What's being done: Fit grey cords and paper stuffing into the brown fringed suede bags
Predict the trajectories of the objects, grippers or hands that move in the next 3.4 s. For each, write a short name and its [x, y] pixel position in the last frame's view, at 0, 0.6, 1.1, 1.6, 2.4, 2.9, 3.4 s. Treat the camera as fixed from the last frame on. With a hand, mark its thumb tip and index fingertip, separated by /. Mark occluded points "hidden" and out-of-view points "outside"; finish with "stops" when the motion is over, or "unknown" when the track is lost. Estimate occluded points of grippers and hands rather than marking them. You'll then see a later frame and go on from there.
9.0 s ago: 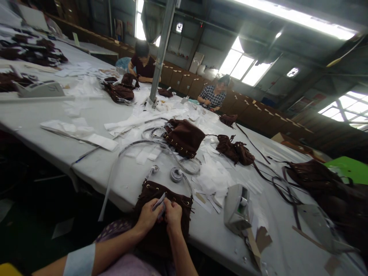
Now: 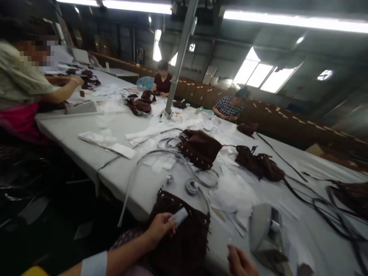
brown fringed suede bag: [181, 234] [181, 234] [181, 234] [181, 234] [181, 234] [176, 236] [175, 244]
small white paper wrap: [179, 217] [173, 214] [174, 214] [176, 214] [178, 224] [182, 228] [182, 228]
large coiled grey cord: [192, 186] [192, 186] [192, 186] [192, 186] [192, 186] [192, 188] [183, 201]
small coiled grey cord: [170, 180] [170, 180] [170, 180] [170, 180] [170, 180] [170, 181] [176, 197]
right hand: [218, 242]/[215, 248] [175, 219]/[176, 231] unknown

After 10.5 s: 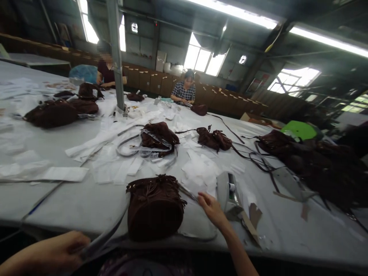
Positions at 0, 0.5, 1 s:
long grey cord: [106, 234] [106, 235] [161, 229]
right hand: [198, 196]/[196, 193] [175, 245]/[171, 242] [196, 233]/[186, 231]

